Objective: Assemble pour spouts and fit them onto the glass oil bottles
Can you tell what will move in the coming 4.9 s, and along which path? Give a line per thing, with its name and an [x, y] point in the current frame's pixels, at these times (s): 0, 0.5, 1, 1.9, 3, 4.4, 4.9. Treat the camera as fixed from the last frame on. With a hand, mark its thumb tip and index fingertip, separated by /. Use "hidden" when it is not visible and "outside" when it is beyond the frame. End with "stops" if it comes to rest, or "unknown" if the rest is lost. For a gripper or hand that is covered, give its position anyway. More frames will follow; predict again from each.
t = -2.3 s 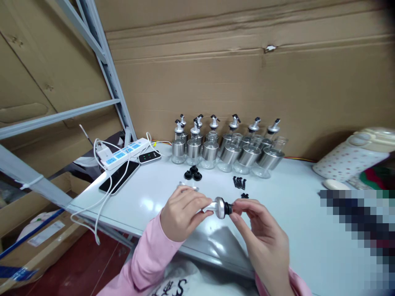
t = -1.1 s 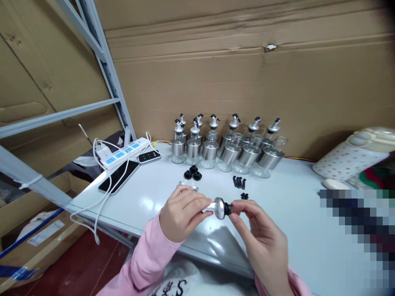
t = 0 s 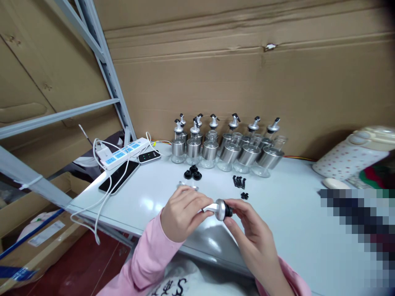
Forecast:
silver pour spout: [218, 209] [219, 226] [210, 234] [165, 177] [180, 188] hidden hidden
black rubber stopper: [228, 210] [230, 227] [223, 239] [223, 186] [200, 169] stops
left hand: [213, 211]/[214, 204] [213, 230]/[209, 217] [203, 233]/[202, 225] [160, 180]/[164, 180] [181, 194]/[180, 177] [183, 205]/[187, 186] [184, 206]/[188, 187]
right hand: [225, 217]/[223, 206] [226, 226]/[229, 230] [222, 246]/[220, 242] [229, 185]/[218, 187] [202, 186]/[192, 177] unknown

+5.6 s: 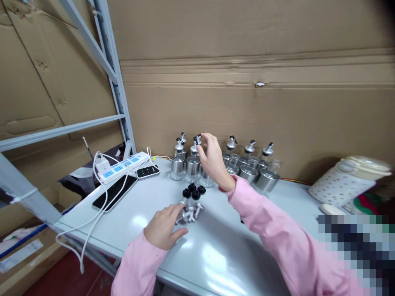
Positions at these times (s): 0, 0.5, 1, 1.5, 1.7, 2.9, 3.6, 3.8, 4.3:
glass oil bottle with steel sleeve: [193, 168] [192, 167] [207, 182] [227, 242] [233, 246] [232, 266] [239, 268] [235, 262] [232, 256]
silver pour spout: [194, 147] [195, 146] [222, 142] [211, 181] [220, 187] [229, 193] [233, 196] [229, 190] [228, 188]
black spout lever: [196, 141] [198, 143] [228, 136] [211, 171] [214, 176] [234, 175] [227, 181] [224, 178] hidden
left hand: [182, 228]/[184, 207] [183, 226]/[184, 205] [215, 234]/[188, 193] [254, 289]/[241, 244] outside/[246, 251] outside/[257, 271] outside/[259, 280] outside/[256, 277] outside/[253, 273]
right hand: [198, 146]/[198, 135] [192, 149]/[192, 141] [218, 146]/[214, 137] [208, 182]/[202, 168] [210, 187]/[209, 175] [221, 166]/[230, 184] [216, 163]/[222, 178] [217, 159]/[221, 176] [241, 156]/[236, 175]

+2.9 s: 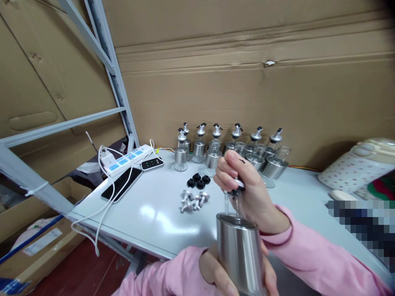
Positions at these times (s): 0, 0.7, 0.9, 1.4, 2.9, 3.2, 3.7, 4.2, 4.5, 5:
glass oil bottle with steel sleeve: [239, 250] [246, 251] [242, 246] [238, 241] [198, 154] stops
silver pour spout: [236, 180] [241, 183] [236, 177] [234, 175] [201, 134] [199, 142] [211, 152] [202, 172] [200, 178] [208, 194]
black spout lever: [241, 161] [233, 168] [230, 165] hidden hidden hidden hidden hidden hidden [214, 183]
left hand: outside/[265, 254] outside/[266, 262] outside/[263, 260] [248, 293]/[260, 256] [245, 248]/[242, 228] [218, 237]/[219, 228] [204, 213]/[209, 211] [188, 200]/[191, 199] [190, 200]/[192, 199] [213, 212]/[203, 198]
right hand: [227, 152]/[236, 171] [222, 149]/[228, 165] [222, 145]/[227, 163] [249, 141]/[244, 162] [198, 139]/[199, 139] [194, 145]/[197, 144] [204, 153]/[203, 150] [205, 173]/[202, 176] [200, 174]/[199, 176] [208, 186]/[207, 178]

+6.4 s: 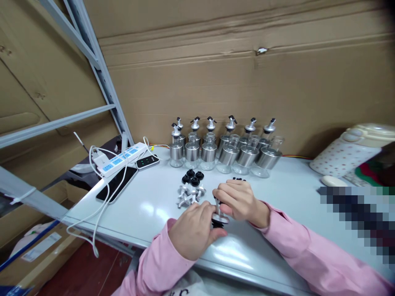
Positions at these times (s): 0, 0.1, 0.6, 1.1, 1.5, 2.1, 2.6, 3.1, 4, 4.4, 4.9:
silver pour spout: [219, 216] [219, 216] [210, 222] [214, 231] [215, 234] [209, 236] [209, 238] stops
black spout lever: [211, 206] [211, 208] [212, 218] [217, 220] [229, 195] [254, 181] [256, 184] [261, 189] [248, 185] stops
small black spout tip cap: hidden hidden hidden hidden [216, 226] [202, 213] stops
left hand: [229, 236]/[220, 215] [227, 235]/[218, 214] [235, 242]/[211, 224] [230, 239]/[212, 230] [228, 230]/[217, 228] [236, 273]/[214, 232] [238, 275]/[215, 233] [237, 276]/[213, 233] stops
right hand: [223, 211]/[215, 201] [222, 210]/[215, 201] [212, 235]/[212, 210] [216, 234]/[219, 217] [237, 183]/[226, 200] [250, 171]/[258, 182] [260, 180]/[267, 190] [270, 186]/[275, 193] [255, 186]/[247, 189] [253, 186]/[244, 188] [252, 185]/[244, 187]

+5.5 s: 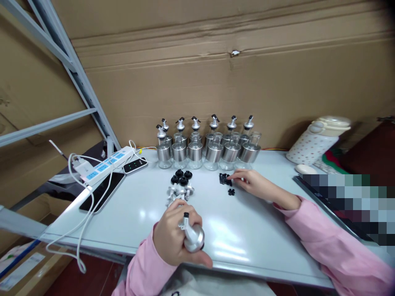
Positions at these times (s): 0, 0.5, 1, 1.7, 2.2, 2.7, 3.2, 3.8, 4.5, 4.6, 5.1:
silver pour spout: [193, 237] [193, 237] [194, 237] [193, 236] [195, 234] [206, 229] [214, 246] [195, 217] [191, 213] stops
small black spout tip cap: [186, 215] [186, 214] [187, 214] [187, 214] [189, 213] [202, 208] [210, 223] [220, 203] [239, 205] [239, 205] [235, 205]
left hand: [217, 271]/[198, 232] [218, 270]/[198, 232] [217, 269]/[198, 232] [217, 268]/[197, 232] [217, 268]/[198, 230] [219, 266]/[203, 236] outside/[203, 253] [211, 239]/[197, 214] [203, 227]/[190, 213] stops
right hand: [236, 179]/[226, 182] [235, 181]/[223, 183] [233, 182]/[218, 181] [236, 181]/[223, 183] [236, 175]/[225, 178] [218, 223]/[204, 209] [215, 223]/[210, 233] [224, 206]/[222, 208] [245, 206]/[238, 205] [244, 206]/[236, 204] [243, 204]/[238, 205]

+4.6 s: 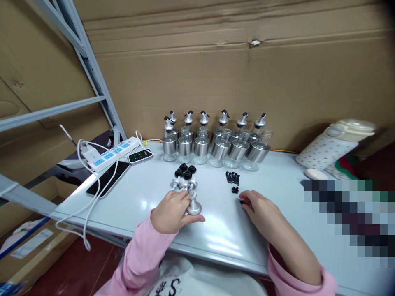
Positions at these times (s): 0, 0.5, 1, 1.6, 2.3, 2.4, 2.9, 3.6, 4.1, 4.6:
small black spout tip cap: [242, 202] [238, 202] [236, 203] [238, 202] [239, 192] [239, 191] hidden hidden hidden hidden
cluster of small black caps: [235, 190] [235, 190] [235, 190] [235, 190] [235, 190] [235, 190] [235, 188] [235, 186] [240, 197] [240, 197]
right hand: [247, 204]/[239, 202] [246, 202]/[241, 203] [242, 204]/[236, 207] [249, 206]/[238, 208] [249, 201]/[237, 197] [249, 201]/[238, 196] [232, 200]/[231, 185] [238, 204]/[232, 192] [254, 197]/[243, 186] [236, 179]/[236, 184]

